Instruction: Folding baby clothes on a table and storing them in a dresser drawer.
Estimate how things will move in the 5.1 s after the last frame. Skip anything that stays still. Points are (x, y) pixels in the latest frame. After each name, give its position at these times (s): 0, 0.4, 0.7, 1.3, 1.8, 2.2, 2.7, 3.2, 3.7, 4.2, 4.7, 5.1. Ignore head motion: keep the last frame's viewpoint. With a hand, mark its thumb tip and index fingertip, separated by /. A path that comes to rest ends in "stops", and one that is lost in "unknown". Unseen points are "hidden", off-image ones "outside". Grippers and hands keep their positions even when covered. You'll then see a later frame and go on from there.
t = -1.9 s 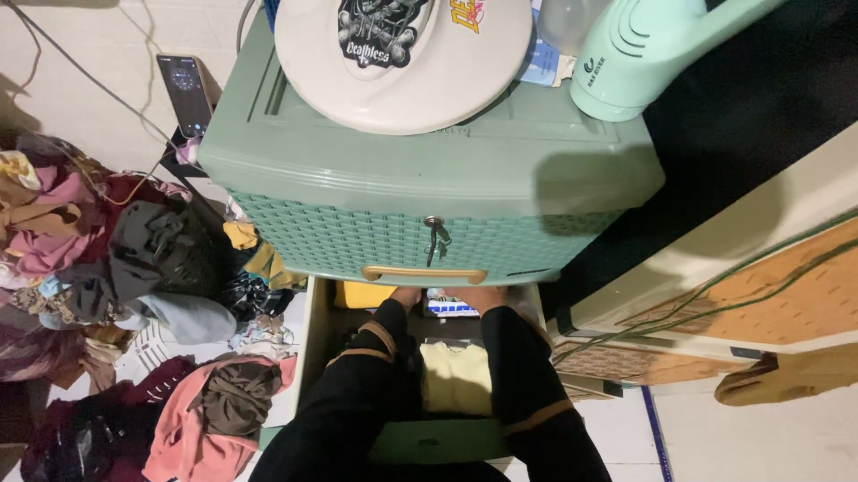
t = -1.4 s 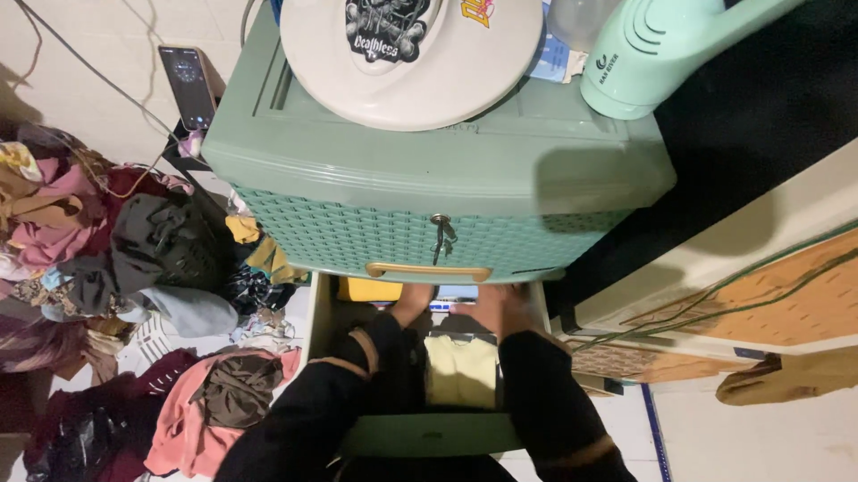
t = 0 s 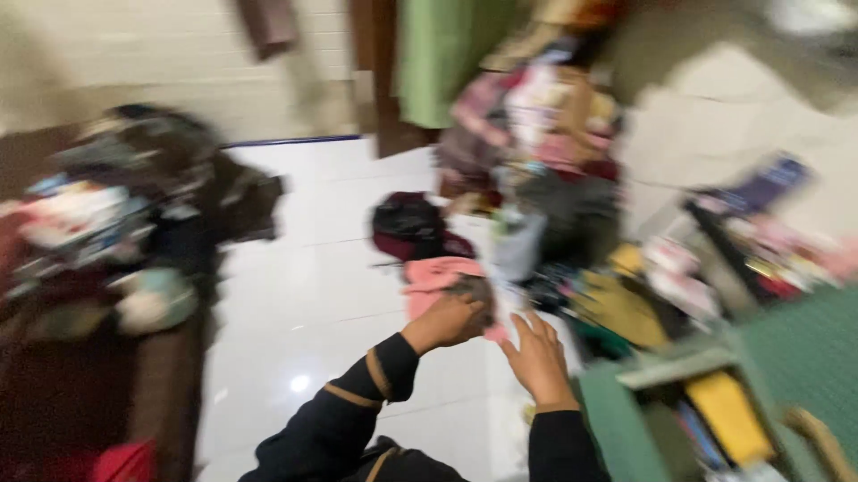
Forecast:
white baby tank top: hidden hidden hidden hidden hidden hidden hidden hidden hidden (91, 197) (90, 198) (56, 183)
bunch of dark patterned clothes: (214, 174) (214, 174) (214, 174) (214, 174) (214, 174) (214, 174) (186, 179) (208, 186) (181, 130) (138, 145) (136, 137) (136, 137)
left hand: (483, 330)/(485, 310) (261, 355)/(251, 333) (172, 363)/(160, 347) (88, 252)/(79, 245) (62, 178)/(59, 172) (61, 152)/(57, 153) (96, 172)/(83, 173) (117, 180)/(109, 186) (112, 106)/(103, 101) (79, 200)/(74, 205) (104, 196)/(81, 210) (66, 180)/(67, 189)
right hand: (501, 342)/(513, 314) (299, 339)/(300, 308) (189, 328)/(181, 304) (97, 221)/(86, 207) (96, 156)/(97, 145) (103, 143)/(96, 132) (126, 159)/(123, 145) (153, 179)/(155, 174) (133, 69)/(137, 68) (92, 154)/(86, 146) (108, 202)/(107, 202) (71, 174)/(70, 173)

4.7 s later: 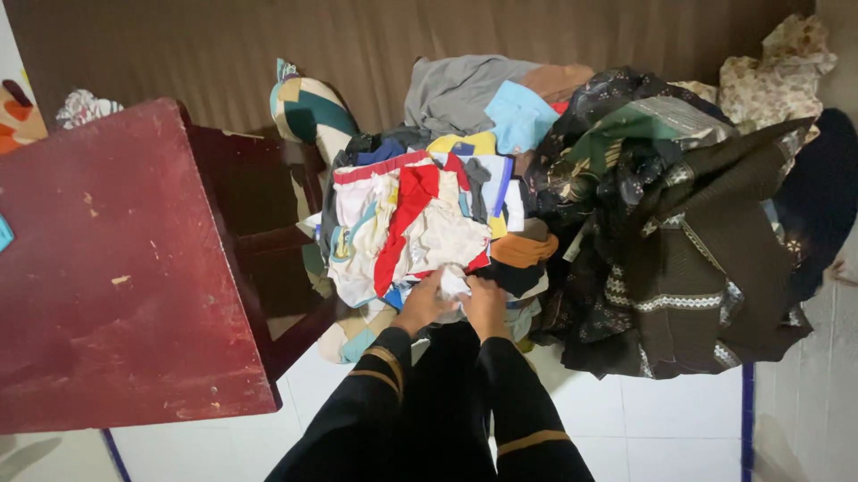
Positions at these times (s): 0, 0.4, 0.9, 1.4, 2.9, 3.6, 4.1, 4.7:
white baby tank top: (453, 283) (444, 274) (82, 381) outside outside outside outside (136, 328)
patterned baby briefs with blue trim: (475, 298) (470, 296) (379, 362) (151, 296) hidden (234, 182) stops
left hand: (457, 304)/(441, 260) (447, 292)/(442, 279) outside outside outside outside outside outside
right hand: (457, 295)/(466, 283) (465, 293)/(478, 275) outside/(304, 479) outside outside outside outside (24, 333)/(45, 313)

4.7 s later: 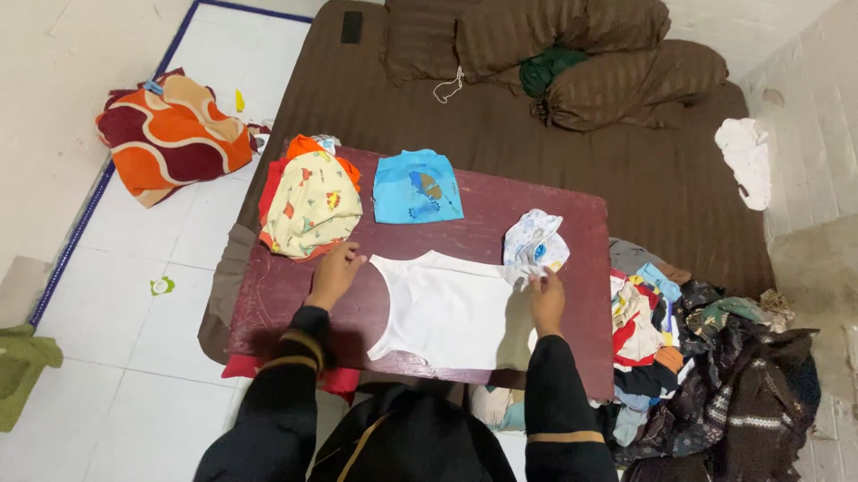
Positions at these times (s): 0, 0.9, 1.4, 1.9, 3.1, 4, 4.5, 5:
patterned baby briefs with blue trim: (535, 242) (535, 242) (523, 239) (597, 227) (564, 312) (549, 300) (560, 291) (563, 277)
left hand: (366, 256)/(357, 246) (428, 333)/(430, 300) (417, 340)/(419, 303) (561, 289)/(539, 233) (655, 360)/(677, 324) (620, 299)/(627, 309) (616, 300)/(612, 303) (609, 258)/(615, 267)
right hand: (531, 274)/(538, 268) (493, 307)/(515, 290) (529, 249)/(544, 246) (710, 206)/(706, 215) (663, 361)/(658, 331) (662, 353)/(660, 335) (692, 337)/(694, 323) (657, 353)/(668, 342)

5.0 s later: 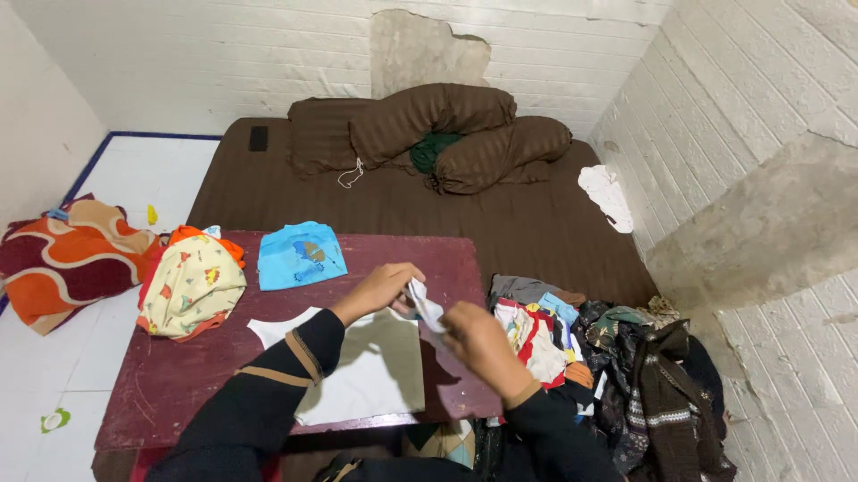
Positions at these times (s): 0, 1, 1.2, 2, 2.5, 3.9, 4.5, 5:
patterned baby briefs with blue trim: (428, 311) (430, 331) (443, 325) (435, 308) (415, 295) (361, 366) (358, 356) (373, 368)
left hand: (411, 274)/(422, 281) (428, 306)/(454, 282) (459, 314)/(456, 270) (447, 281)/(449, 270) (418, 260)/(421, 249) (319, 357)/(301, 355) (312, 356)/(300, 348) (306, 359)/(290, 345)
right hand: (445, 338)/(449, 326) (453, 325)/(459, 314) (451, 305)/(459, 293) (452, 317)/(466, 293) (432, 334)/(440, 328) (381, 365)/(401, 365) (381, 357)/(400, 344) (386, 357)/(412, 338)

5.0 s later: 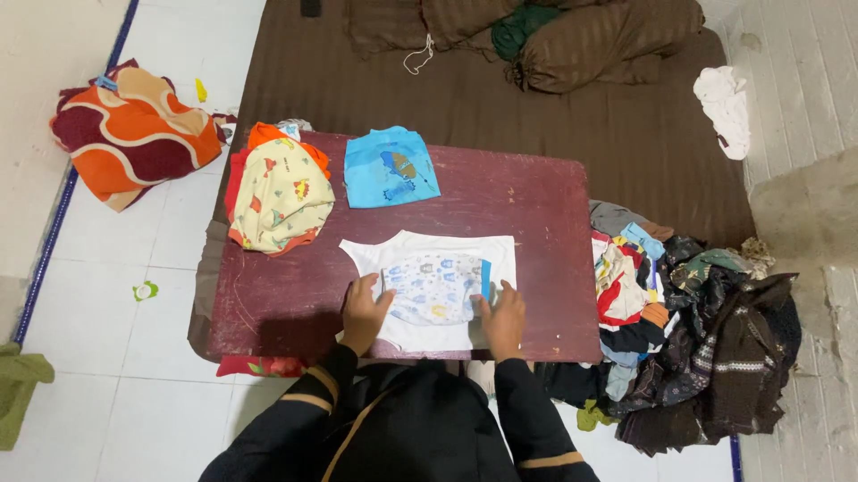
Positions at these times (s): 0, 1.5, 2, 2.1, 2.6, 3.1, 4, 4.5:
white baby tank top: (432, 335) (461, 318) (463, 319) (463, 320) (457, 325) (462, 324) (452, 304) (450, 290)
left hand: (393, 293)/(375, 276) (423, 272)/(428, 267) (402, 265)/(414, 244) (400, 263)/(416, 241) (399, 271)/(402, 253) (417, 286)/(429, 266) (422, 365)/(422, 347) (415, 294)/(409, 296)
right hand: (475, 298)/(504, 281) (519, 261)/(522, 255) (527, 284)/(524, 265) (521, 287)/(517, 255) (518, 295)/(516, 264) (518, 293)/(517, 275) (518, 352)/(511, 327) (515, 290)/(514, 287)

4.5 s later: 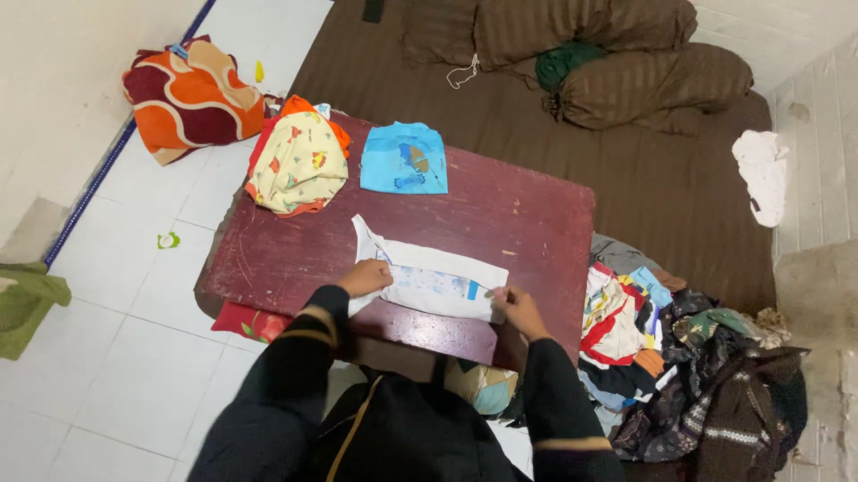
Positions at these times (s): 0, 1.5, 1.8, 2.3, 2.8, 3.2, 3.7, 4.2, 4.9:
white baby tank top: (429, 284) (433, 283) (444, 277) (481, 303) (474, 301) (473, 302) (473, 305) (474, 301) (469, 309)
left hand: (393, 279)/(387, 280) (366, 244)/(367, 236) (397, 241)/(398, 232) (522, 278)/(518, 276) (444, 298)/(436, 289) (456, 295)/(446, 283) (458, 291)/(451, 284) (455, 302)/(446, 300) (459, 286)/(443, 281)
right hand: (493, 298)/(494, 295) (361, 299)/(360, 291) (395, 300)/(387, 289) (515, 322)/(511, 322) (501, 336)/(495, 333) (486, 313)/(488, 318) (489, 311)/(490, 312) (484, 313)/(488, 316) (502, 307)/(496, 323)

